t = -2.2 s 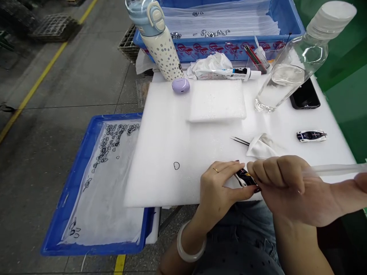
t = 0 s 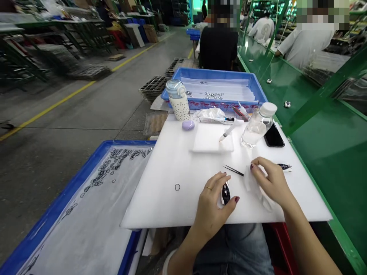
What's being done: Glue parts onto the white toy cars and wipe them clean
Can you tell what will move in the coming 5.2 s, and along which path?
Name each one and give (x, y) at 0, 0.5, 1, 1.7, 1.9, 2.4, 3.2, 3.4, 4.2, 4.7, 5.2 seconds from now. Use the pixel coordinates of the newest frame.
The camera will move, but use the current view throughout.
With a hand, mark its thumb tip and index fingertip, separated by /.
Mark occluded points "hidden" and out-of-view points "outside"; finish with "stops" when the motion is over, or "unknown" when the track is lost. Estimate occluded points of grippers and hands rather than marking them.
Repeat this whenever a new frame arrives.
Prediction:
white wiping cloth: (255, 183) (266, 205) (262, 214) (256, 226) (254, 229) (239, 195) (255, 190) (244, 191) (235, 191) (236, 193) (237, 194)
small black ring-shaped part: (177, 187) (177, 187) (177, 187) (219, 196) (234, 199) (222, 204) hidden hidden hidden hidden hidden
left hand: (236, 197)/(234, 179) (252, 182)/(241, 203) (167, 188)/(171, 185) (223, 200)/(237, 194) (234, 199)/(238, 192) (223, 205)/(223, 199) (224, 205)/(221, 197) (218, 201)/(219, 196) (226, 197)/(228, 191) (223, 196)/(225, 188) (224, 198)/(227, 183)
right hand: (249, 166)/(247, 170) (267, 185)/(262, 199) unknown

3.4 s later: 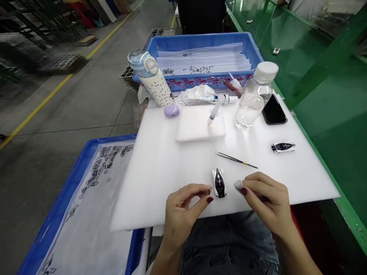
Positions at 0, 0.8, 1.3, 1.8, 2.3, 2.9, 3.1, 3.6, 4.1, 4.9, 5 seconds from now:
white and black toy car: (219, 183) (219, 181) (218, 183) (218, 183) (218, 186) (218, 186) (220, 187) (221, 189) (222, 189) (342, 165) outside
white wiping cloth: (239, 185) (232, 182) (233, 184) (234, 184) (235, 184) (233, 183) (241, 184) (229, 196) (258, 180) stops
left hand: (210, 196)/(210, 191) (220, 190)/(222, 183) (216, 189)/(219, 180) (219, 191)/(221, 175) (216, 189)/(221, 174) (216, 188)/(220, 173) (218, 193)/(229, 177) (217, 189)/(223, 180) (215, 188)/(225, 179) (206, 184)/(211, 172) (208, 186)/(214, 176)
right hand: (246, 189)/(239, 188) (228, 185)/(228, 184) (228, 184)/(227, 184) (226, 186)/(228, 184) (228, 187)/(227, 184) (227, 186)/(227, 185) (237, 189)/(234, 185) (228, 203)/(223, 199) (226, 195)/(232, 188) (338, 169)/(350, 159) outside

